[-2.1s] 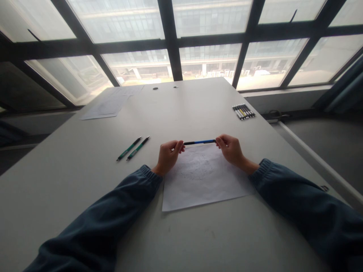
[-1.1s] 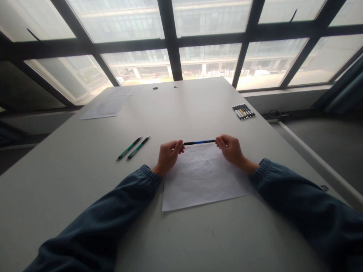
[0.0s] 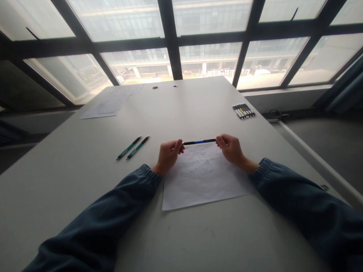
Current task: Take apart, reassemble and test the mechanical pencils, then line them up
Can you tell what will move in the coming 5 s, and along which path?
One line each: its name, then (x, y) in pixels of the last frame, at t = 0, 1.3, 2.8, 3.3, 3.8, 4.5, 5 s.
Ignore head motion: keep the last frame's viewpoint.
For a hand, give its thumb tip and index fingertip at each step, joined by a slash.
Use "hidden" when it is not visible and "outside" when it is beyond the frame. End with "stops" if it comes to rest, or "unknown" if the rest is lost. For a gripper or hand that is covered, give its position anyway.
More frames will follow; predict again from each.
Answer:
left hand: (182, 140)/(183, 151) (184, 142)/(184, 151) (187, 145)/(187, 145) (185, 144)/(184, 152) (186, 144)/(184, 153) (188, 146)/(187, 144) (188, 146)/(186, 145)
right hand: (217, 137)/(217, 145) (213, 140)/(212, 139) (215, 139)/(214, 141) (214, 140)/(213, 141) stops

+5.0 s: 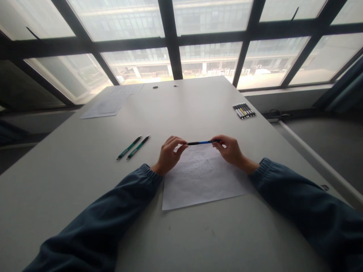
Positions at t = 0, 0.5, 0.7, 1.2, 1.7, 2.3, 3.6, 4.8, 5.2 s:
blue mechanical pencil barrel with black grip: (202, 142) (202, 143) (202, 144) (203, 143) (203, 143) (203, 144) (204, 142) (217, 136) (209, 143)
right hand: (213, 143)/(211, 142) (211, 144)/(209, 143) (211, 145)/(210, 144) (212, 144)/(210, 144) (212, 144)/(210, 144) (211, 145)/(210, 145) (212, 143)/(211, 143) (223, 138)/(222, 135) (216, 144)/(214, 142)

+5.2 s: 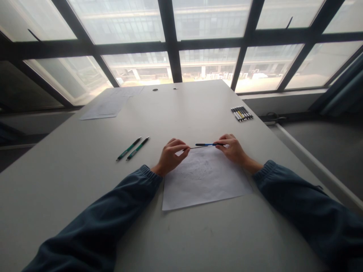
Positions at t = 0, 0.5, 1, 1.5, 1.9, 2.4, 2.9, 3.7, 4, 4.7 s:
thin inner lead tube: (197, 147) (199, 150) (200, 150) (203, 150) (209, 150) (207, 151) stops
left hand: (189, 150)/(191, 150) (191, 152)/(192, 152) (191, 152)/(193, 151) (191, 151)/(193, 151) (191, 153)/(195, 152) (193, 155)/(196, 155) (191, 152)/(191, 151) (187, 146)/(189, 144) (181, 142)/(184, 142) (184, 144)/(184, 144)
right hand: (215, 145)/(213, 144) (214, 149)/(211, 144) (209, 153)/(210, 152) (214, 148)/(213, 151) (219, 149)/(219, 152) (217, 152)/(216, 152) (217, 152)/(218, 154) (223, 142)/(222, 146) (230, 139)/(224, 138) (229, 140)/(223, 140)

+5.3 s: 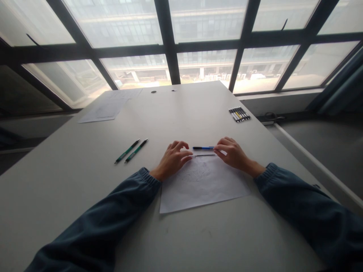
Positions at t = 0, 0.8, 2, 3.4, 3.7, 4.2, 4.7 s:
left hand: (191, 158)/(192, 156) (190, 155)/(190, 156) (192, 155)/(192, 156) (189, 155)/(189, 155) (188, 150)/(188, 149) (190, 152)/(190, 150) (191, 153)/(192, 151)
right hand: (216, 150)/(215, 153) (215, 152)/(216, 155) (210, 155)/(209, 157) (212, 150)/(212, 153) (213, 150)/(212, 153) (211, 152)/(211, 155) (210, 153)/(210, 155)

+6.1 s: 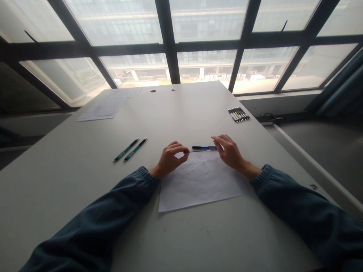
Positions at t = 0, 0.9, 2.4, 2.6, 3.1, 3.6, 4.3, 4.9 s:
thin inner lead tube: (199, 151) (197, 150) (190, 149) (190, 149) hidden hidden hidden hidden
right hand: (216, 143)/(210, 139) (212, 148)/(211, 148) (213, 147)/(212, 147) (213, 147)/(212, 147) (211, 149)/(210, 149) stops

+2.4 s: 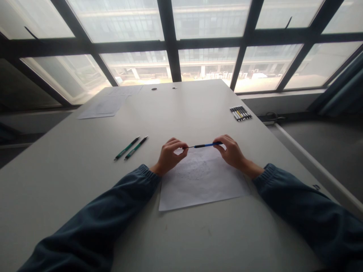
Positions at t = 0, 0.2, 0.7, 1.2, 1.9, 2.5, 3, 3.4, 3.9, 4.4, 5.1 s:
blue mechanical pencil barrel with black grip: (208, 145) (207, 145) (205, 147) (205, 147) (205, 147) (203, 146) stops
right hand: (215, 145)/(213, 145) (215, 145)/(213, 145) (212, 147)/(211, 147) (213, 147)/(210, 146) (213, 147)/(211, 147) (210, 147)/(208, 148) (210, 149)/(207, 148) (210, 149)/(206, 148) (210, 149)/(207, 151) stops

